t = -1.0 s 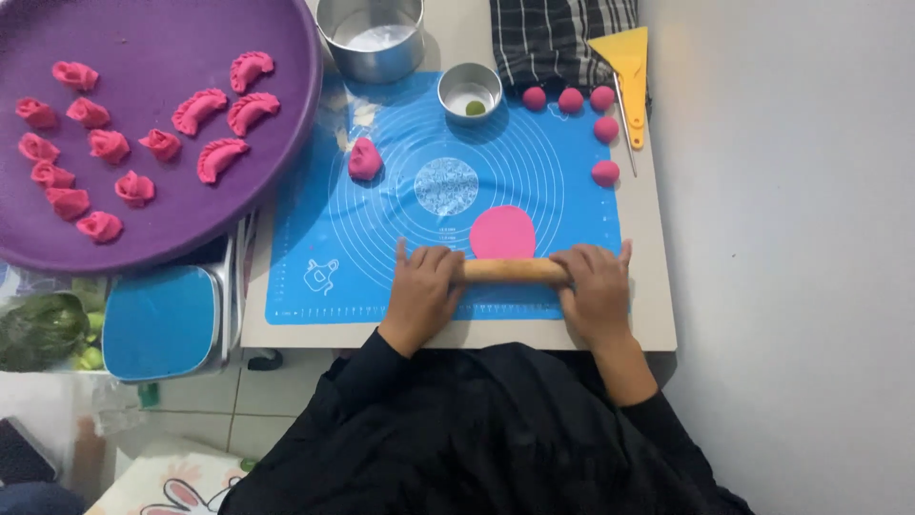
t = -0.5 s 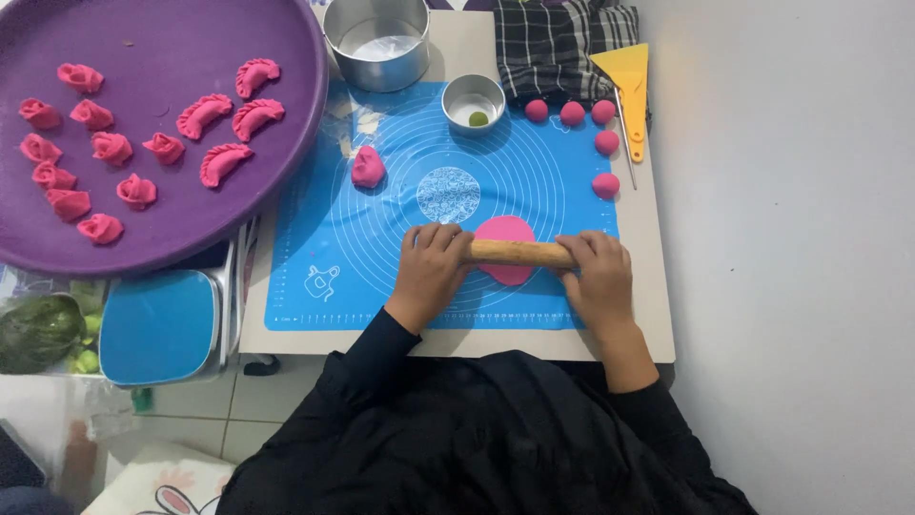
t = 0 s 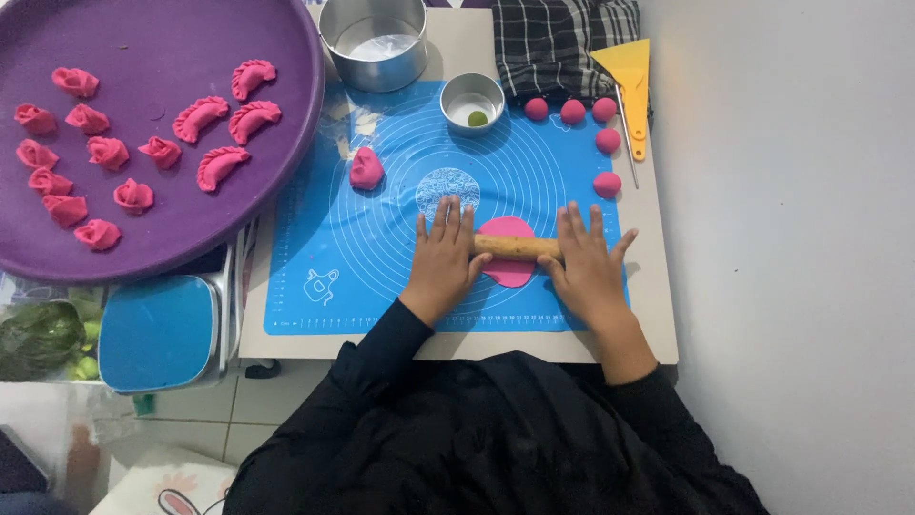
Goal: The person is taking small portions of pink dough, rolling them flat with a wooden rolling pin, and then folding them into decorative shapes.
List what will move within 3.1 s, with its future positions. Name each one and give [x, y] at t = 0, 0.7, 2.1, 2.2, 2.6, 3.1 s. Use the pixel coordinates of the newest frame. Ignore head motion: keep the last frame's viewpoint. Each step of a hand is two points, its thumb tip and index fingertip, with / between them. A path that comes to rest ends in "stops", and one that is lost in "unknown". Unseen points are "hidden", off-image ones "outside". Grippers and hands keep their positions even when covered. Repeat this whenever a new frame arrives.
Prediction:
wooden rolling pin: [515, 248] [516, 224] [571, 184] stops
left hand: [490, 252]/[471, 209] [491, 197]/[475, 157] [465, 185]/[453, 152] [468, 187]/[461, 157] [467, 186]/[469, 169] [389, 167]/[358, 143]
right hand: [539, 254]/[560, 212] [537, 206]/[549, 166] [527, 224]/[525, 207] [517, 227]/[520, 212] [507, 222]/[510, 209] [503, 202]/[499, 196]

